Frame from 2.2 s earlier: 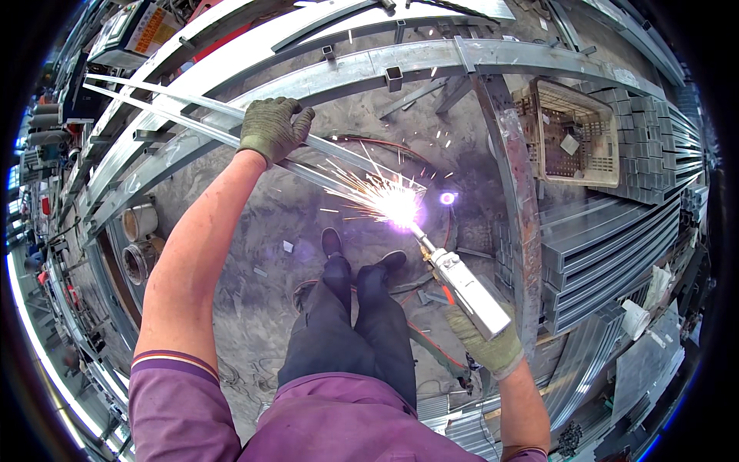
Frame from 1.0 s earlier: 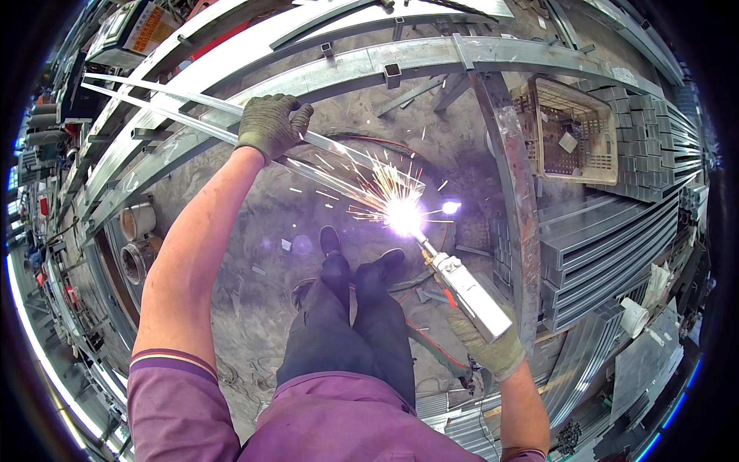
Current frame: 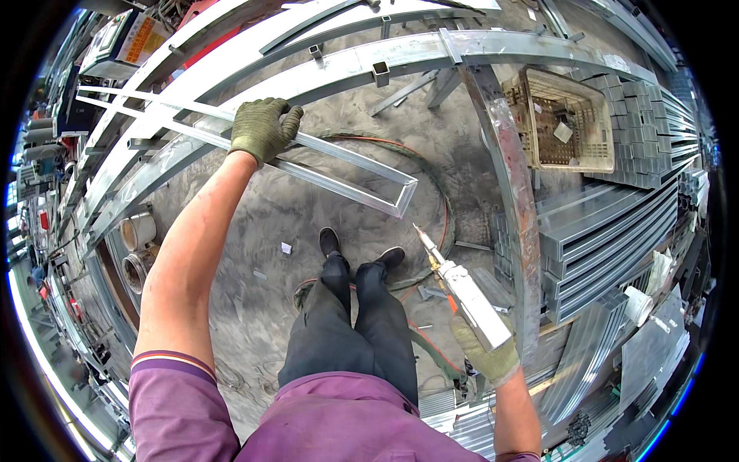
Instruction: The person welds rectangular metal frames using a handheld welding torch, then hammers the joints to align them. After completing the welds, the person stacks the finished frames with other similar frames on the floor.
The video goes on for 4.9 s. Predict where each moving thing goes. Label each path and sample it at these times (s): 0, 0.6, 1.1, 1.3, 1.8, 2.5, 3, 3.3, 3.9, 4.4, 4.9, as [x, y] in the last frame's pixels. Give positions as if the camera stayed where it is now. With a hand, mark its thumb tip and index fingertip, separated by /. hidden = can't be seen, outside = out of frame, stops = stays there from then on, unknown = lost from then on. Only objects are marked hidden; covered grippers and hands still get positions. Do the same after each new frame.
long narrow rectangular metal frame: [248, 134] [251, 134] [250, 135] [249, 135] [250, 136] [227, 133] [198, 120] [217, 132] [246, 134] [253, 136] [259, 137]
silver handheld welding torch: [469, 301] [462, 297] [458, 296] [458, 296] [455, 297] [443, 314] [456, 314] [444, 318] [432, 331] [421, 322] [421, 320]
left hand: [300, 113]/[286, 113] [301, 113]/[286, 111] [299, 111]/[285, 113] [298, 111]/[285, 112] [301, 112]/[286, 112] [301, 114]/[288, 118] [267, 165]/[278, 111] [246, 170]/[257, 130] [258, 164]/[283, 117] [257, 158]/[278, 114] [249, 154]/[274, 111]
right hand: [453, 332]/[457, 315] [444, 329]/[451, 313] [441, 326]/[446, 309] [440, 327]/[445, 308] [434, 328]/[441, 312] [424, 340]/[436, 327] [427, 328]/[431, 317] [414, 332]/[421, 322] [398, 332]/[414, 327] [390, 323]/[410, 319] [394, 325]/[406, 318]

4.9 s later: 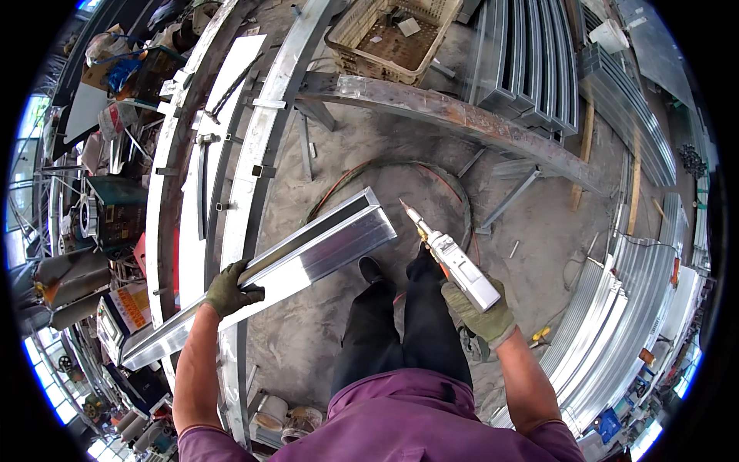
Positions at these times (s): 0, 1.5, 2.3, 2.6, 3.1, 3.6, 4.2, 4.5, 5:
long narrow rectangular metal frame: [256, 284] [259, 292] [260, 284] [251, 267] stops
silver handheld welding torch: [460, 268] [476, 248] [462, 261] [458, 236] [446, 210] [445, 206] stops
left hand: [263, 299]/[246, 262] [271, 300]/[246, 278] [296, 295]/[268, 263] [284, 271]/[251, 250] [280, 274]/[247, 249] stops
right hand: [446, 292]/[448, 279] [464, 272]/[468, 255] [453, 286]/[453, 272] [447, 264]/[446, 249] [442, 238]/[436, 222] [440, 235]/[436, 220] stops

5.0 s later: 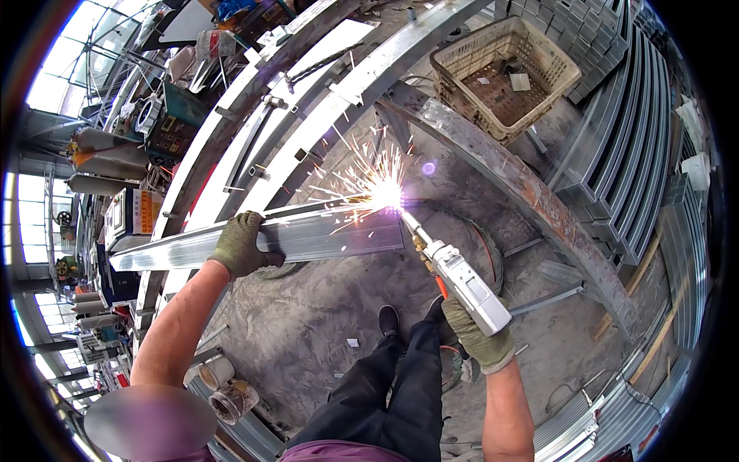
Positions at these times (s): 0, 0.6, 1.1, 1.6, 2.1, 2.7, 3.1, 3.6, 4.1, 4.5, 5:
right hand: [445, 310]/[450, 294] [447, 310]/[450, 294] [447, 311]/[451, 293] [446, 312]/[450, 293] [447, 313]/[451, 295] [448, 314]/[449, 298] [447, 315]/[451, 298] [450, 316]/[453, 298] [451, 319]/[453, 302] stops

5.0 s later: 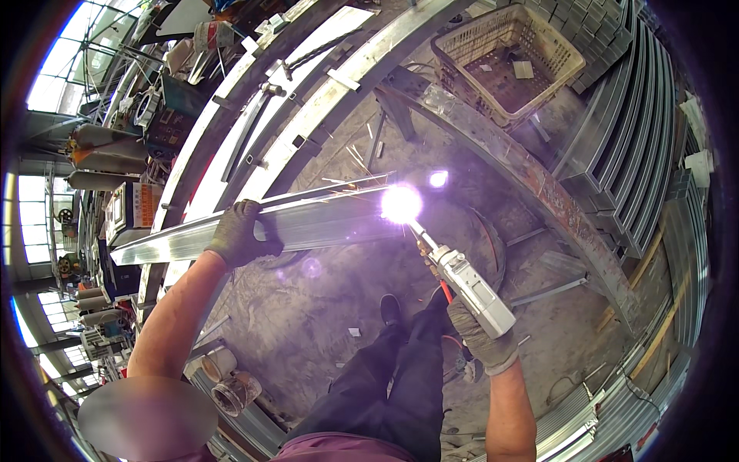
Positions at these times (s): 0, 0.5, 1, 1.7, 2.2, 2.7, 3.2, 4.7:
silver handheld welding torch: [470, 288] [471, 291] [471, 293] [470, 296] [470, 298] [470, 300] [469, 303] [465, 312]
right hand: [453, 314]/[456, 298] [453, 316]/[456, 299] [453, 317]/[456, 302] [450, 322]/[457, 303] [452, 319]/[456, 306] [454, 320]/[458, 310] [452, 326]/[456, 313] [447, 332]/[457, 318]

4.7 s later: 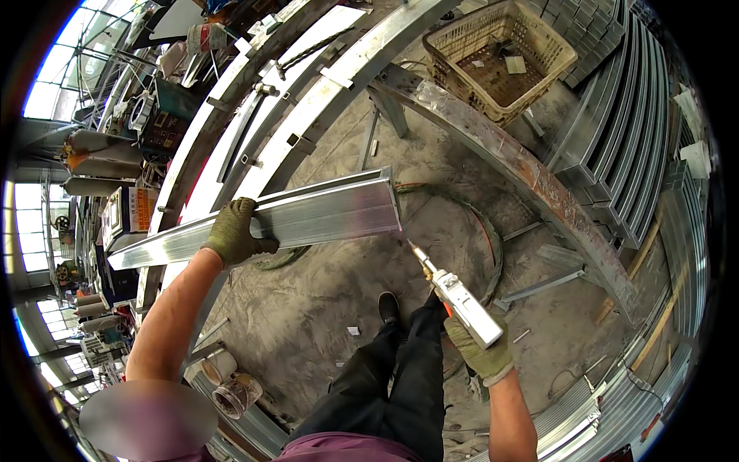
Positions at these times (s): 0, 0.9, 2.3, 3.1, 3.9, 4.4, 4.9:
silver handheld welding torch: [463, 305] [456, 288] [452, 290] [470, 291] [453, 275] stops
right hand: [446, 325]/[455, 311] [436, 313]/[442, 295] [437, 314]/[440, 296] [447, 313]/[452, 298] [431, 300]/[437, 286] stops

